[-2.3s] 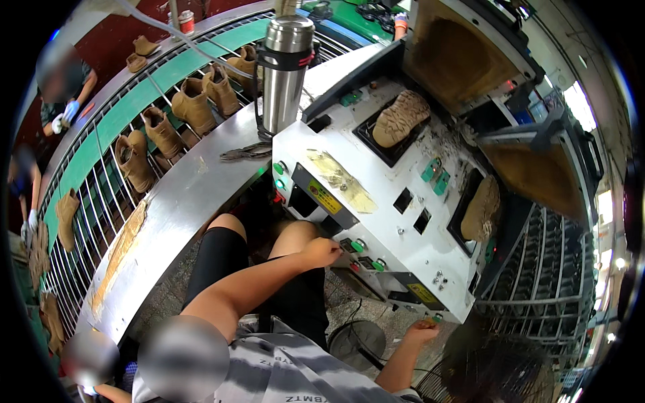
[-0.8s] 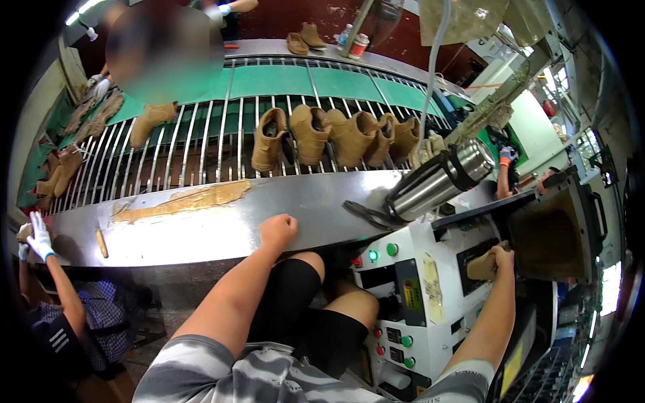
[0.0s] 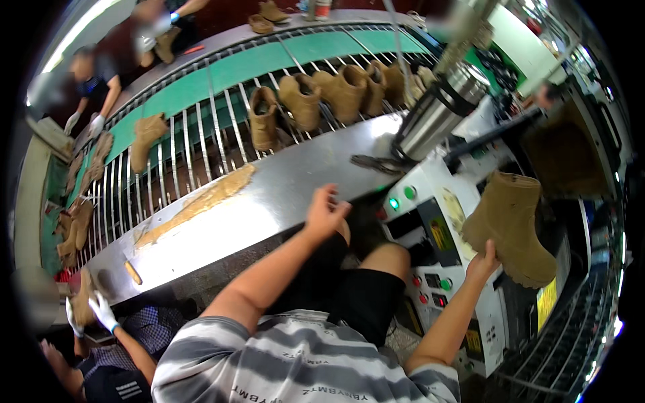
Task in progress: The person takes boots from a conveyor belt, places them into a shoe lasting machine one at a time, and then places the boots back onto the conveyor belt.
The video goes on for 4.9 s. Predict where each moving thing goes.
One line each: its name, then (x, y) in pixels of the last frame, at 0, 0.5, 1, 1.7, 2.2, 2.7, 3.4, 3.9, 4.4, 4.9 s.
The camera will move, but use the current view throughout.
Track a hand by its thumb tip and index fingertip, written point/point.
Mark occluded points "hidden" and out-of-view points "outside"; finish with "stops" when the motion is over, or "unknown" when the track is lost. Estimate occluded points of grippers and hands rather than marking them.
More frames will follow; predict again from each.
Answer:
tan suede boot: (509, 230) (229, 160) (209, 134) (225, 133) stops
tan suede boot: (83, 299) (83, 299) (83, 299) (160, 150) (157, 185) (193, 235) (404, 263) (400, 269) (486, 233) (517, 188)
left hand: (346, 204)/(335, 188) (207, 185)/(219, 170) (225, 151)/(208, 144) (168, 168)/(170, 146) (147, 187)/(149, 178) (178, 243)/(198, 237) (333, 249)/(338, 253) (363, 258)/(374, 249) (374, 254)/(376, 250) (387, 239)/(388, 237)
right hand: (490, 241)/(503, 234) (274, 186)/(282, 171) (263, 201)/(269, 184) (262, 201)/(268, 186) (260, 200)/(266, 185) (263, 202)/(268, 187) (438, 279)/(423, 246) (412, 284)/(439, 260) (499, 242)/(527, 231) (528, 171)/(547, 177)

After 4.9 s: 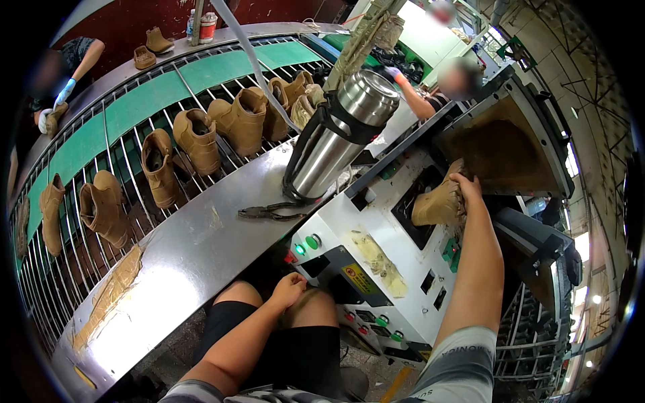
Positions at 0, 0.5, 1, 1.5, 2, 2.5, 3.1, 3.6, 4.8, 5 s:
tan suede boot: (482, 281) (482, 281) (482, 281) (482, 281) (482, 281) (485, 279) (500, 288) (434, 320) (98, 210) (102, 209)
tan suede boot: (441, 198) (430, 197) (440, 199) (446, 198) (460, 223) (460, 223) (460, 223) hidden hidden hidden
left hand: (304, 284)/(305, 282) (299, 282)/(299, 282) (295, 281)/(295, 282) (294, 278)/(295, 278) (272, 262)/(268, 249) (273, 244)/(276, 233) (190, 268)/(193, 267) (327, 349)/(335, 308) (111, 226)/(92, 223) (116, 232)/(95, 223)
right hand: (453, 176)/(474, 175) (433, 180)/(453, 182) (416, 208)/(435, 190) (412, 207)/(434, 190) (418, 261)/(436, 244) (480, 291)/(497, 290) (482, 306)/(502, 310) (391, 340)/(410, 322) (168, 287)/(171, 288) (168, 287)/(171, 288)

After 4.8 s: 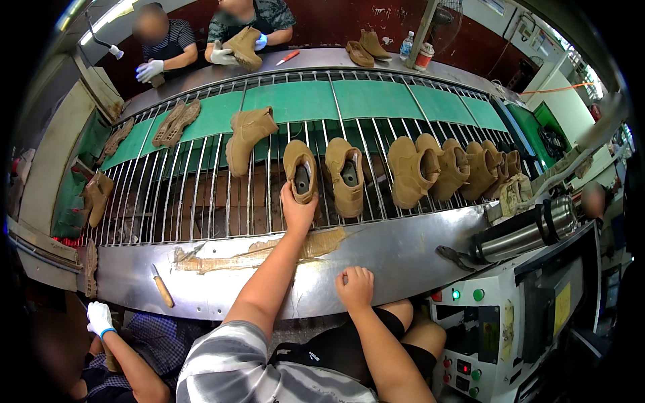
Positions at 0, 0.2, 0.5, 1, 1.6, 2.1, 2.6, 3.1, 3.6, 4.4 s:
tan suede boot: (300, 171) (306, 173) (317, 175) stops
tan suede boot: (249, 136) (249, 136) (249, 136) (258, 134) (242, 149) (248, 282) (366, 351) outside outside (553, 384)
left hand: (315, 194)/(293, 179) (320, 203)/(296, 181) (264, 199)/(249, 192) (253, 162)/(234, 160) (225, 159)/(210, 162) (212, 217)/(227, 182) (347, 271)/(353, 260) (416, 385)/(431, 393) (443, 371)/(449, 373) (411, 322)/(411, 321)
right hand: (344, 273)/(347, 276) (345, 273)/(348, 276) (345, 276)/(348, 278) (343, 275)/(346, 278) (338, 272)/(342, 274) (336, 270)/(338, 267) (381, 339)/(356, 333) (443, 396)/(443, 364) outside (555, 380)/(570, 380)

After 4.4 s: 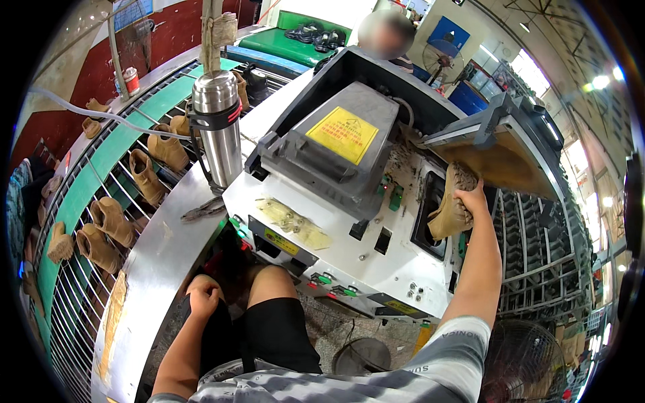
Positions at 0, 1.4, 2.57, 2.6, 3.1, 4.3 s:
tan suede boot: hidden (341, 145) (341, 145) (341, 145) (341, 145) (349, 191)
tan suede boot: (453, 201) (445, 210) (445, 217) (445, 217) (445, 217) hidden
left hand: (215, 289)/(216, 287) (215, 291)/(216, 290) (356, 300)/(355, 299) (355, 301)/(354, 301) (183, 257)/(183, 262) (170, 261)/(168, 264)
right hand: (457, 194)/(484, 176) (436, 223)/(455, 208) (444, 325)/(432, 327) (445, 323)/(433, 326) (273, 289)/(275, 287) (305, 202)/(336, 190)

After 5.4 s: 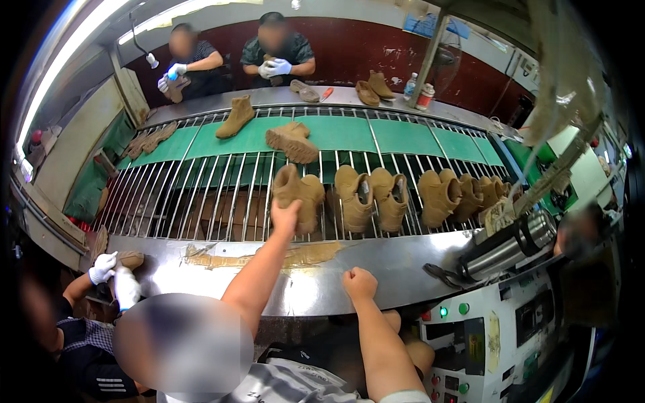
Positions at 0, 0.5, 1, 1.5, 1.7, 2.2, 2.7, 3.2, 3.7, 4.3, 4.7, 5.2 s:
tan suede boot: (299, 197) (334, 198) stops
tan suede boot: (292, 142) (292, 142) (292, 142) (312, 136) (308, 135) (267, 208) (381, 311) (422, 366) (436, 382) (479, 384) (523, 356) (541, 318)
left hand: (303, 203)/(291, 192) (302, 204)/(306, 195) (302, 140)/(279, 153) (316, 138)/(291, 143) (300, 138)/(295, 143) (231, 234)/(252, 224) (330, 284)/(362, 299) (414, 312)/(416, 316) (441, 318)/(439, 317) (439, 377)/(472, 369) (415, 286)/(408, 288) (400, 286)/(393, 289)
right hand: (349, 272)/(354, 279) (355, 274)/(360, 281) (353, 278)/(356, 284) (350, 278)/(353, 283) (348, 278)/(352, 283) (348, 270)/(351, 277) (430, 314)/(420, 292) (440, 377)/(428, 359) (440, 391)/(427, 372) outside/(464, 372) (522, 378)/(538, 359) (551, 311)/(563, 316)

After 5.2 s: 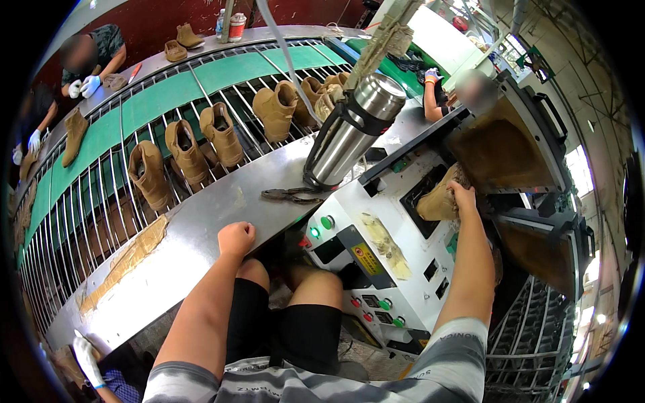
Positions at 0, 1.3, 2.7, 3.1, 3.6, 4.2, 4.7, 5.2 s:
tan suede boot: (497, 264) (490, 276) (242, 265) (91, 221) (108, 197) (116, 197) stops
tan suede boot: hidden hidden (50, 275) (50, 275) (50, 275) (51, 270) (58, 259) (204, 340)
left hand: (250, 226)/(246, 233) (313, 225)/(319, 224) (195, 270)/(221, 247) (96, 234)/(93, 224) (132, 213)/(112, 208) (65, 245)/(64, 239) (57, 253)/(49, 240) (149, 246)/(158, 232)
right hand: (451, 186)/(472, 186) (483, 284)/(500, 285) (271, 298)/(274, 271) (168, 270)/(177, 272) (169, 271)/(178, 276) (169, 273)/(177, 278) (161, 273)/(169, 274) (235, 311)/(202, 320)

